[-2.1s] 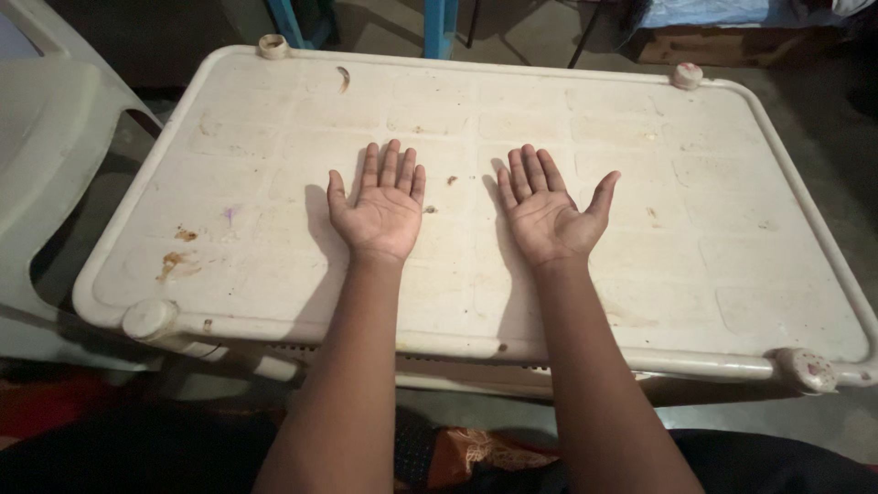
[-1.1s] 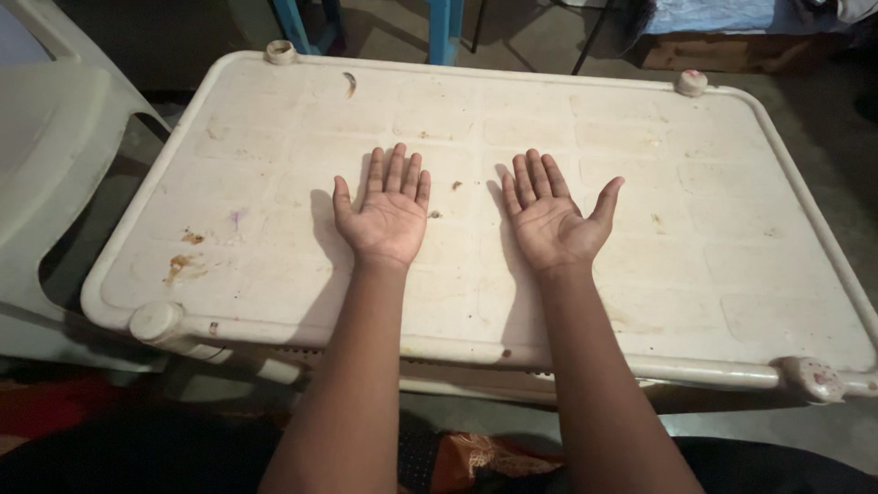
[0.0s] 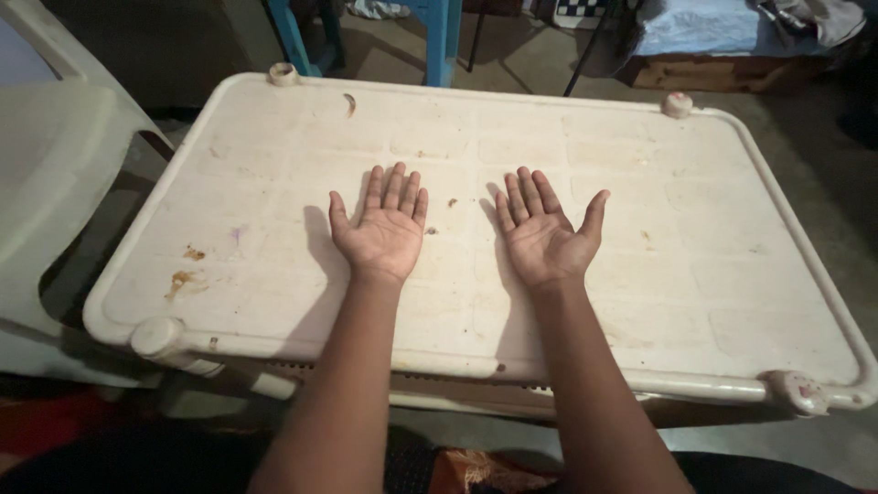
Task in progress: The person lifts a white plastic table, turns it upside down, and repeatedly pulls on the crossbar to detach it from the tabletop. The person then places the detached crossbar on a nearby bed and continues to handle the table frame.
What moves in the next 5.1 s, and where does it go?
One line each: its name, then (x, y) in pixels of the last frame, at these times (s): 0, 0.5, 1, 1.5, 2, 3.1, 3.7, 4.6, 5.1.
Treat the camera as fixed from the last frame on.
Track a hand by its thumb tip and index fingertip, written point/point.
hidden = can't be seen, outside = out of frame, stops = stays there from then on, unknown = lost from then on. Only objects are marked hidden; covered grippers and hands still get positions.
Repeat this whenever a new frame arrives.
white plastic table: (469, 226) (469, 226) (469, 226) (469, 226) (472, 218) (501, 191) (534, 185) (541, 194) (530, 137)
left hand: (331, 191)/(380, 161) (300, 98)/(367, 109) (263, 129)/(242, 131) (190, 215)/(136, 223) (137, 220)/(148, 237) (183, 134)/(182, 151) (180, 99)/(146, 88) outside unknown
right hand: (610, 194)/(533, 173) (691, 140)/(607, 122) (700, 128)/(647, 128) (606, 207)/(644, 192) (599, 230)/(627, 224) (508, 241)/(522, 204) (532, 285)/(483, 231) (672, 260)/(752, 148) (654, 228)/(763, 155)

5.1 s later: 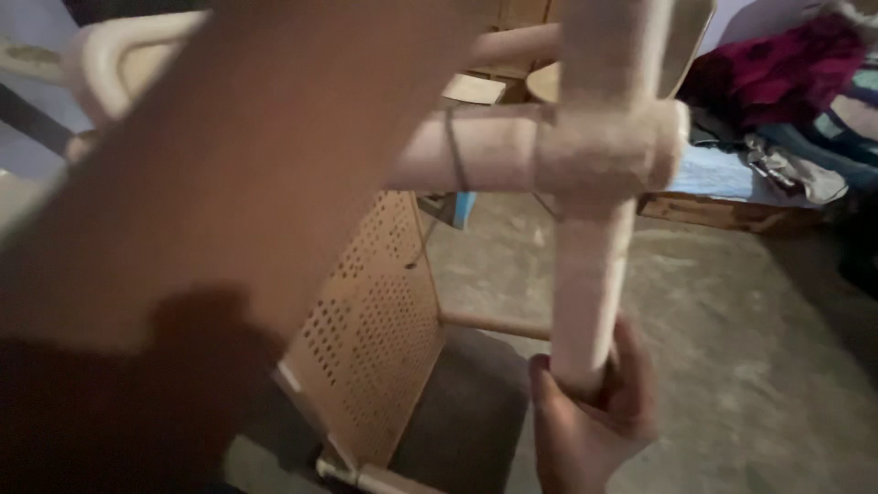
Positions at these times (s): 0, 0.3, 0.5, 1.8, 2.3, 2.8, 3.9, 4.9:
white plastic table: (494, 261) (540, 263) (524, 265) (530, 255) (536, 254) (507, 260) (505, 278) (539, 247)
right hand: (539, 357)/(617, 313) (618, 347)/(675, 323) (620, 360)/(670, 338) (642, 411)/(705, 380) (641, 412)/(696, 391) (591, 363)/(746, 274) (510, 93)/(470, 119) (453, 242)/(444, 200)

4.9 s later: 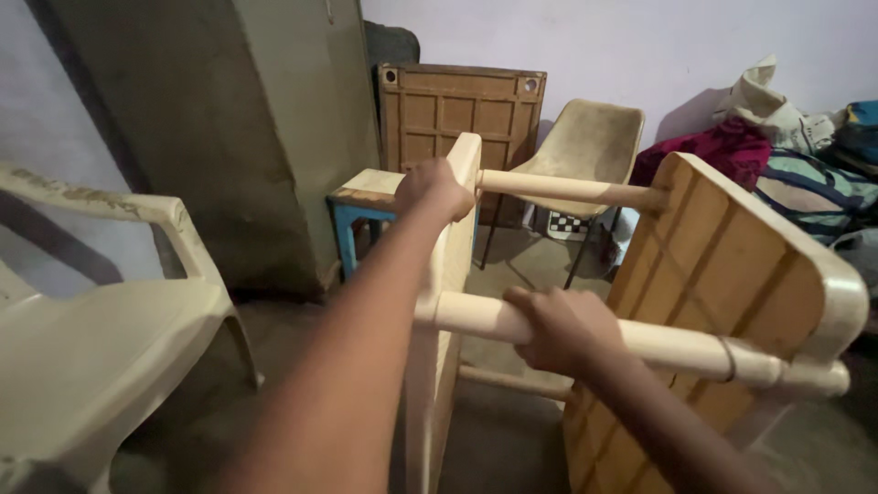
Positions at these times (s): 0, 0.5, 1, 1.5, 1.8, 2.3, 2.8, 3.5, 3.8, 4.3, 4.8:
left hand: (460, 208)/(444, 185) (469, 207)/(447, 193) (468, 228)/(447, 183) (466, 226)/(452, 182) (463, 227)/(448, 181) (464, 225)/(458, 188) (466, 223)/(453, 188) (464, 225)/(460, 189) stops
right hand: (526, 341)/(508, 307) (536, 345)/(525, 317) (490, 361)/(501, 342) (488, 348)/(494, 320) (493, 336)/(492, 316) (495, 323)/(492, 306) (498, 344)/(493, 323) (498, 343)/(487, 315) (500, 320)/(493, 301) (503, 341)/(493, 324) (501, 353)/(495, 336)

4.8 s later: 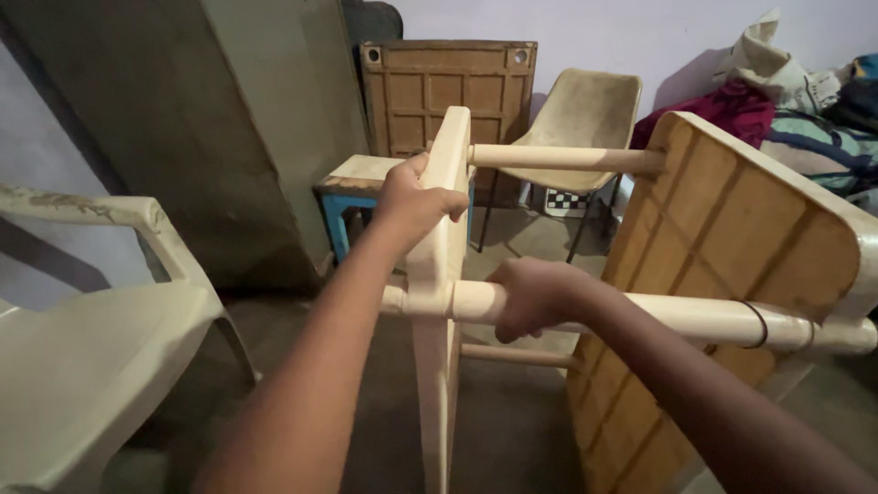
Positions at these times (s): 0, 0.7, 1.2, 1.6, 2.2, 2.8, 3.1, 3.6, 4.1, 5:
left hand: (457, 204)/(452, 170) (454, 205)/(447, 167) (456, 205)/(444, 162) (458, 205)/(445, 167) (459, 201)/(447, 166) (457, 203)/(449, 172) (460, 204)/(448, 167) (432, 176)/(431, 178) (427, 174)/(442, 159) (426, 177)/(436, 167)
right hand: (509, 338)/(502, 321) (511, 310)/(493, 284) (511, 324)/(502, 306) (505, 340)/(500, 321) (505, 305)/(501, 288) (504, 332)/(500, 307) (507, 235)/(493, 236) (487, 106)/(503, 123) (524, 116)/(473, 125) (518, 149)/(520, 163)

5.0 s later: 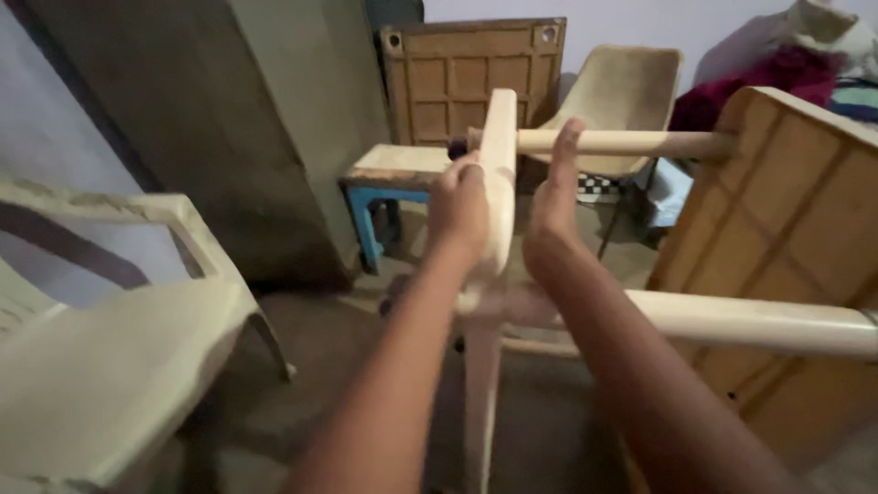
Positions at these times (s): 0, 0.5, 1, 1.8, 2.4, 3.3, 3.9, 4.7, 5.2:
white plastic table: (610, 316) (633, 321) (611, 313) (622, 312) (624, 318) (622, 322) (619, 323) (624, 322) (628, 321)
left hand: (470, 167)/(479, 155) (472, 170)/(486, 161) (470, 171)/(482, 157) (512, 163)/(501, 155) (505, 190)/(505, 167) (490, 198)/(480, 163) (491, 190)/(489, 166) (491, 183)/(473, 161) (501, 182)/(479, 163)
right hand: (579, 136)/(570, 152) (545, 144)/(531, 176) (734, 109)/(694, 143) (554, 257)/(545, 256) (566, 316)/(564, 297) (573, 350)/(558, 325) (571, 343)/(553, 316) (563, 350)/(553, 317) (574, 351)/(565, 311)

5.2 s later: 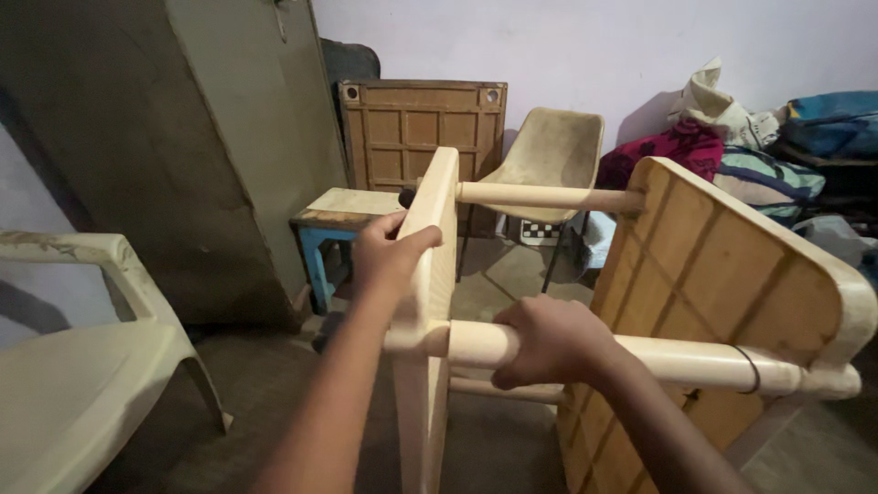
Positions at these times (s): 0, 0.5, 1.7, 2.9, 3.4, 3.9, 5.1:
white plastic table: (551, 357) (550, 353) (554, 339) (553, 346) (547, 352) (555, 352) (561, 351)
left hand: (437, 234)/(419, 216) (447, 236)/(424, 215) (457, 234)/(431, 214) (437, 260)/(417, 219) (411, 261)/(397, 227) (409, 252)/(400, 227) (626, 365)/(645, 346)
right hand: (505, 387)/(498, 349) (503, 373)/(503, 332) (577, 288)/(609, 273) (785, 335)/(822, 325) (784, 288)/(831, 286) (788, 320)/(839, 305) (779, 290)/(799, 259)

